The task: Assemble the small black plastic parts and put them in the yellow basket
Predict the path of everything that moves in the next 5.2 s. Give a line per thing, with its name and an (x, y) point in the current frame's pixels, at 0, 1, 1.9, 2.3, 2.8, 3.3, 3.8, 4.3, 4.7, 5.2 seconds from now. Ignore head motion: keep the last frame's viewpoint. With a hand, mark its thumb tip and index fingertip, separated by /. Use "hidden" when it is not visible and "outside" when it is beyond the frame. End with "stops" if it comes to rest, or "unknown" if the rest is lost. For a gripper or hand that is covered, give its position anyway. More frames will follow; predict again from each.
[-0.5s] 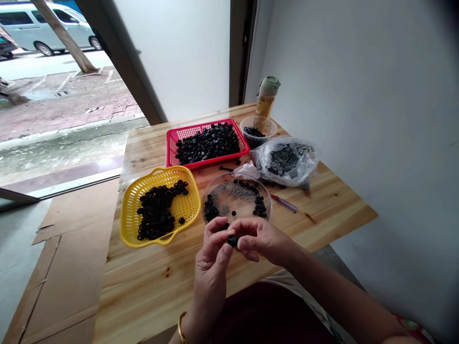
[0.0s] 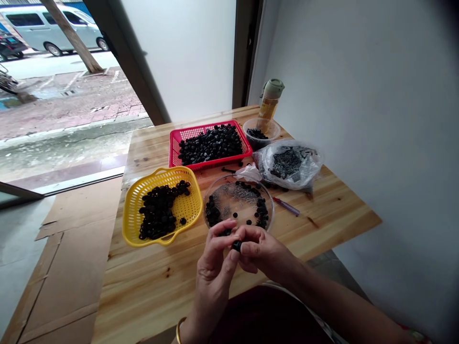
small black plastic disc: (235, 215) (235, 215) (266, 192) (277, 199) (274, 207) (278, 210) (265, 218) (257, 220) stops
left hand: (235, 249)/(240, 241) (222, 230)/(230, 225) (230, 200)/(228, 205) (235, 201)/(234, 204) (234, 200)/(235, 203) (238, 200)/(240, 203) (260, 219)/(251, 210) (251, 219)/(241, 214) stops
right hand: (241, 248)/(240, 249) (216, 141)/(215, 133) (266, 196)/(263, 194) (276, 204)/(273, 201) (274, 211)/(271, 209) (281, 211)/(273, 208) (268, 221)/(260, 214) (260, 222)/(254, 218) (258, 222)/(251, 215) (258, 224)/(253, 221)

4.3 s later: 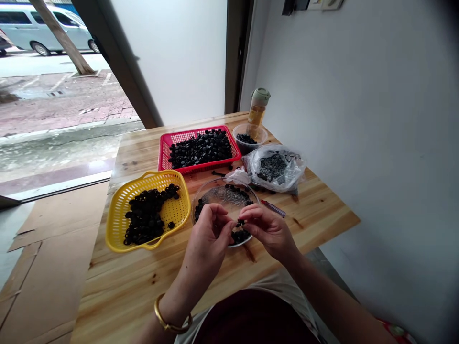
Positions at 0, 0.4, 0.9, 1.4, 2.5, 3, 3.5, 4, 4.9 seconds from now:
small black plastic disc: (241, 222) (241, 221) (240, 224) (240, 226) (235, 221) (217, 225) (227, 225) (230, 226) (222, 233)
black plastic ring: hidden hidden hidden hidden hidden (207, 227) (216, 227) (218, 229) (220, 234)
left hand: (236, 221)/(226, 217) (238, 222)/(229, 217) (237, 221)/(227, 219) (230, 225)/(232, 226) (165, 218)/(169, 217) (206, 231)/(207, 226) (216, 232)/(217, 224) (220, 234)/(219, 225) (219, 239)/(216, 231)
right hand: (244, 224)/(239, 221) (243, 224)/(237, 218) (242, 226)/(238, 223) (241, 230)/(237, 226) (236, 224)/(234, 221) (219, 231)/(215, 225) (229, 230)/(225, 224) (232, 231)/(232, 224) (230, 240)/(220, 232)

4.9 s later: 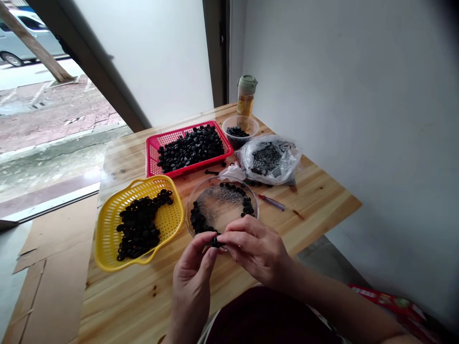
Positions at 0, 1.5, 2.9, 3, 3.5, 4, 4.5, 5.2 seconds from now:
small black plastic disc: (217, 240) (215, 252) (214, 260) (214, 262) (210, 266) (222, 275) (220, 271) hidden
black plastic ring: (215, 242) (213, 253) (213, 261) (213, 263) (209, 267) (222, 276) (220, 271) hidden
left hand: (215, 246)/(212, 237) (212, 254)/(213, 246) (211, 266)/(212, 256) (211, 267)/(212, 259) (209, 269)/(212, 261) (218, 279)/(224, 270) (216, 277)/(223, 266) (177, 259)/(185, 249)
right hand: (225, 248)/(213, 242) (220, 256)/(212, 249) (219, 268)/(211, 262) (220, 268)/(210, 262) (214, 276)/(210, 268) (226, 291)/(222, 271) (222, 281)/(223, 269) (201, 149)/(200, 145)

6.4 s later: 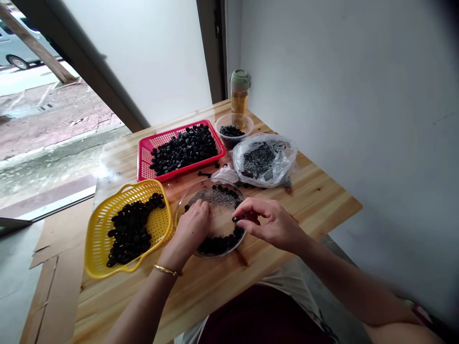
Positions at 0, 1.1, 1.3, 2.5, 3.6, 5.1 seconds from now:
small black plastic disc: (235, 219) (222, 219) (221, 218) (226, 225) (217, 242) (200, 260)
left hand: (208, 212)/(210, 217) (211, 212)/(204, 215) (214, 214)/(209, 216) (218, 229)/(217, 217) (186, 245)/(189, 229) (196, 255)/(194, 241)
right hand: (237, 222)/(234, 220) (224, 223)/(220, 220) (221, 221)/(217, 217) (230, 228)/(227, 219) (224, 242)/(220, 238) (207, 263)/(201, 258)

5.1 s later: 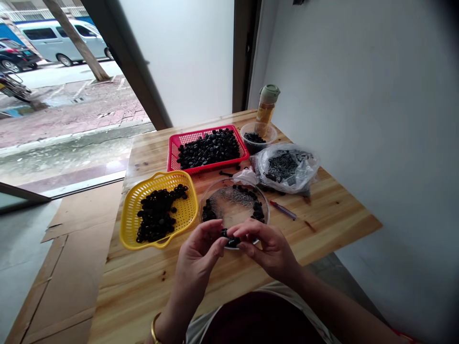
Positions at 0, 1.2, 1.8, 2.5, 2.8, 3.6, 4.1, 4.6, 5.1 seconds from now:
small black plastic disc: (235, 239) (229, 238) (228, 243) (234, 258) (239, 265) (243, 246) hidden hidden hidden
black plastic ring: (224, 232) (226, 238) (227, 243) (233, 259) (238, 266) (243, 246) hidden hidden hidden
small black plastic disc: hidden hidden hidden hidden hidden hidden hidden (239, 221) (243, 210)
left hand: (227, 237)/(223, 227) (224, 242)/(224, 233) (226, 247)/(225, 238) (232, 261)/(237, 255) (235, 269)/(240, 262) (230, 259)/(236, 242) (208, 233)/(215, 230) (225, 217)/(230, 218) (228, 212)/(231, 216)
right hand: (238, 245)/(233, 239) (235, 241)/(228, 237) (233, 245)/(227, 241) (237, 273)/(235, 251) (243, 279)/(236, 260) (239, 247)/(241, 241) (216, 159)/(214, 150) (243, 221)/(240, 222) (246, 213)/(240, 213)

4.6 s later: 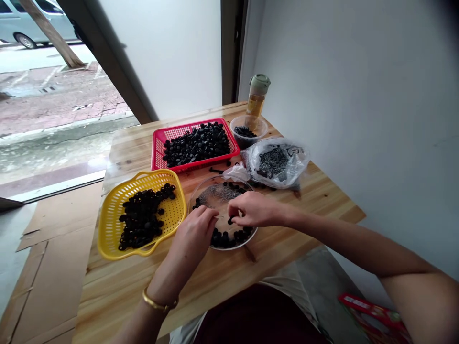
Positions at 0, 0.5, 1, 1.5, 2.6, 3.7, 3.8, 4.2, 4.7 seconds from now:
small black plastic disc: (230, 221) (234, 210) (233, 213) (233, 217) (228, 227) (233, 224) (228, 227) (220, 234) (223, 240)
black plastic ring: hidden hidden hidden hidden hidden (160, 208) (168, 209) (184, 219) (211, 238)
left hand: (215, 218)/(221, 218) (219, 211)/(222, 216) (225, 212)/(226, 212) (219, 220)/(221, 219) (225, 226)/(227, 227) (161, 212)/(164, 212) (168, 214)/(172, 211) (211, 234)/(211, 233) (215, 241)/(216, 232)
right hand: (234, 221)/(231, 221) (237, 212)/(231, 212) (233, 213)/(230, 212) (236, 219)/(229, 212) (230, 230)/(227, 222) (234, 226)/(231, 221) (229, 228)/(226, 225) (221, 237)/(215, 230) (227, 241)/(221, 235)

